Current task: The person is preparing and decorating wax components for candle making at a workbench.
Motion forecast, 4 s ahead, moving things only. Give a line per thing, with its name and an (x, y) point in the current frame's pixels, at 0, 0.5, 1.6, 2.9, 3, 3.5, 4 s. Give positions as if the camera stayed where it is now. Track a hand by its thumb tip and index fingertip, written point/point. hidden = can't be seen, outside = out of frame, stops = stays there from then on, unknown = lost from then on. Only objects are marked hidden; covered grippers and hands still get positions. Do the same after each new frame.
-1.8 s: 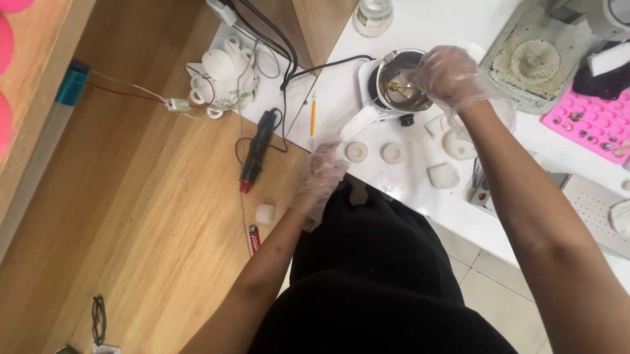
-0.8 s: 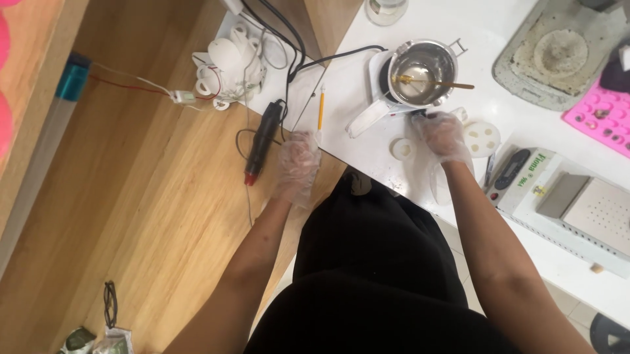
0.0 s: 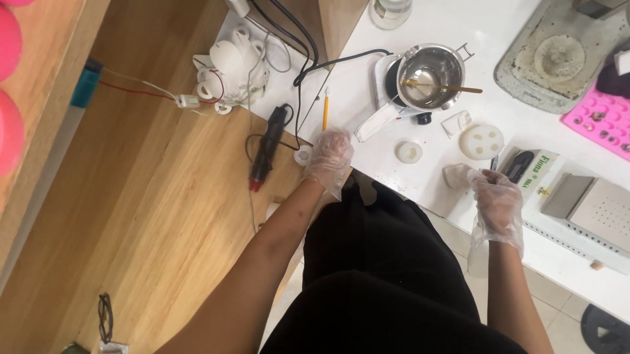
left hand: (343, 141)/(344, 140) (341, 106)/(337, 105) (324, 100)/(322, 103) (379, 64)/(369, 69) (346, 96)/(339, 104) (331, 139)/(327, 141) (340, 92)/(340, 98)
right hand: (472, 172)/(479, 174) (468, 178)/(477, 179) (489, 185)/(498, 185) (489, 180)/(496, 182) (487, 181)/(495, 188) (476, 173)/(485, 173) (483, 180)/(485, 182)

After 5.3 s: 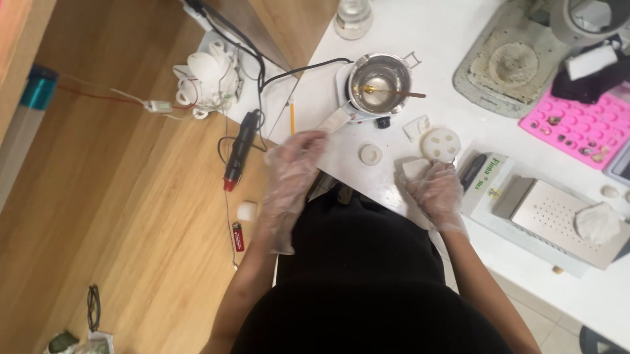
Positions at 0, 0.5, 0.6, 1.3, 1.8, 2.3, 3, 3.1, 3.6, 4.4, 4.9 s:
white shell-shaped wax piece: (415, 170) (379, 112) (379, 108) (356, 106) (305, 120) (288, 120) (277, 138) (279, 142) (295, 135) (291, 140) (289, 138)
left hand: (322, 142)/(323, 134) (356, 102)/(362, 95) (358, 97)/(367, 88) (335, 82)/(349, 83) (272, 104)/(302, 101) (255, 105)/(284, 100) (245, 125)/(269, 117) (246, 128)/(266, 118) (265, 120)/(284, 113) (259, 125)/(283, 120) (257, 125)/(281, 120)
right hand: (401, 179)/(436, 168) (366, 137)/(396, 87) (377, 119)/(391, 84) (402, 73)/(403, 83) (394, 77)/(398, 79) (467, 139)/(467, 141) (386, 124)/(394, 135) (388, 125)/(396, 132) (382, 173)/(384, 166) (376, 166)/(379, 171) (389, 76)/(407, 91)

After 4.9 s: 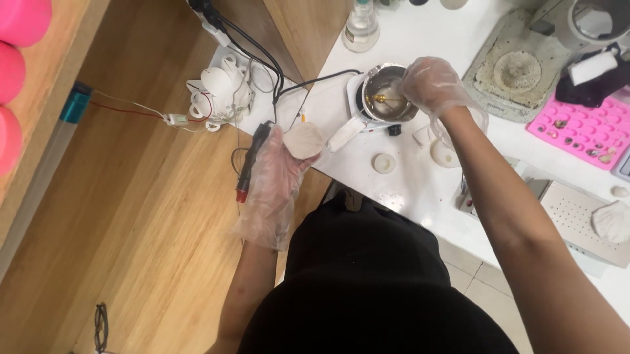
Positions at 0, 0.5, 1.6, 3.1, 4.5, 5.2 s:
gold long-handled spoon: (399, 99) (400, 104) (431, 92) (411, 106) (422, 104) (418, 96)
white shell-shaped wax piece: (303, 140) (300, 139) (359, 107) (355, 97) (357, 92) (364, 97)
left hand: (273, 127)/(295, 123) (269, 124)/(292, 119) (338, 93)/(356, 93) (337, 98)/(349, 83) (343, 95)/(355, 81) (350, 97)/(364, 80)
right hand: (396, 82)/(414, 96) (424, 83)/(446, 104) (464, 105)/(451, 114) (435, 111)/(430, 127) (444, 103)/(441, 126) (451, 108)/(443, 125)

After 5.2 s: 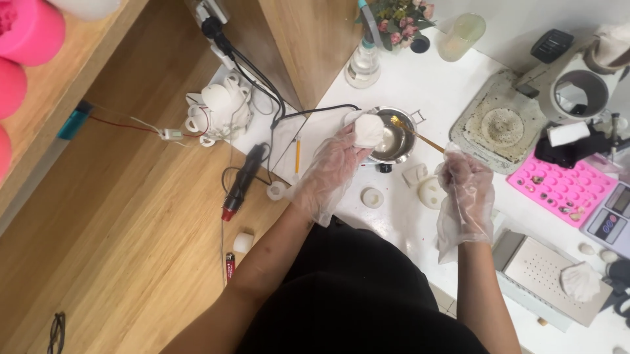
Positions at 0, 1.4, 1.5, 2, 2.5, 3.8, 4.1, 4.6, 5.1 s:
gold long-handled spoon: (421, 137) (418, 139) (413, 141) (422, 135) (406, 145) (416, 143) (409, 143) (424, 142) (420, 144)
white shell-shaped wax piece: (369, 131) (381, 129) (379, 127) (376, 116) (366, 125) (373, 128) (365, 130) (383, 136) (381, 126)
left hand: (357, 129)/(371, 114) (363, 135)/(372, 122) (364, 134)/(371, 119) (361, 125)/(366, 109) (347, 120)/(364, 116) (359, 128)/(366, 118) (352, 131)/(362, 121) (367, 131)/(376, 129) (365, 129)/(366, 121)
right hand: (452, 152)/(442, 167) (443, 157)/(440, 180) (445, 156)/(442, 179) (448, 151)/(446, 176) (425, 152)/(422, 169) (431, 148)/(426, 163) (432, 153)/(424, 162) (455, 158)/(454, 181) (454, 161)/(452, 178)

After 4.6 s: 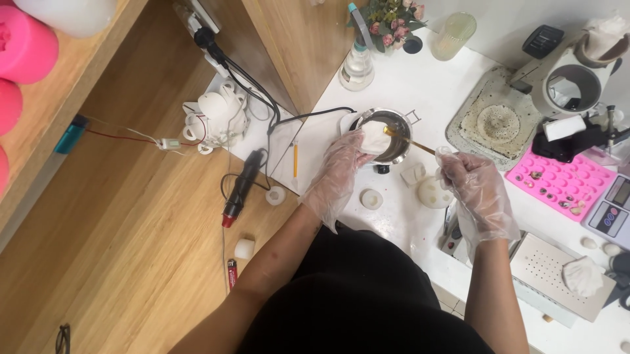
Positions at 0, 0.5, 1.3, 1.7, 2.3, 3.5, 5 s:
gold long-handled spoon: (413, 143) (409, 145) (397, 145) (415, 142) (417, 142) (400, 146) (416, 142)
white shell-shaped wax piece: (374, 138) (373, 128) (356, 131) (362, 126) (386, 119) (363, 125) (370, 121)
left hand: (359, 134)/(367, 131) (357, 132)/(358, 124) (340, 128)/(355, 124) (348, 127)/(356, 120) (370, 124)/(370, 116) (356, 128)/(357, 123) (361, 123)/(362, 118)
right hand: (444, 157)/(444, 180) (443, 160)/(442, 177) (412, 151)/(413, 165) (436, 155)/(431, 168) (444, 159)/(446, 184) (419, 162)/(421, 171) (434, 159)/(426, 169)

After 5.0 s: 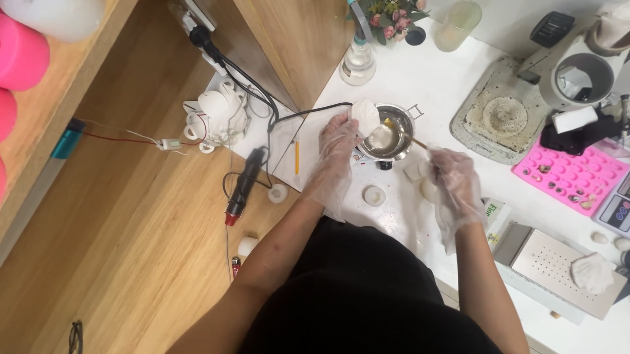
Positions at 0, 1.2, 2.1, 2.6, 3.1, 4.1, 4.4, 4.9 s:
gold long-handled spoon: (411, 138) (394, 140) (405, 149) (410, 142) (400, 140) (404, 137) (398, 140) (413, 140)
white shell-shaped wax piece: (364, 117) (354, 123) (383, 125) (354, 136) (352, 135) (360, 138) (361, 138) (378, 140)
left hand: (355, 120)/(356, 115) (345, 123)/(348, 119) (366, 123)/(369, 121) (342, 128)/(346, 124) (338, 129)/(344, 125) (344, 129)/(350, 128) (343, 128)/(350, 127) (362, 130)/(369, 129)
right hand: (431, 154)/(423, 165) (413, 145)/(414, 158) (437, 172)/(439, 187) (420, 148)/(421, 157) (422, 144)/(421, 161) (422, 139)/(421, 150) (420, 144)/(417, 157) (441, 151)/(440, 175)

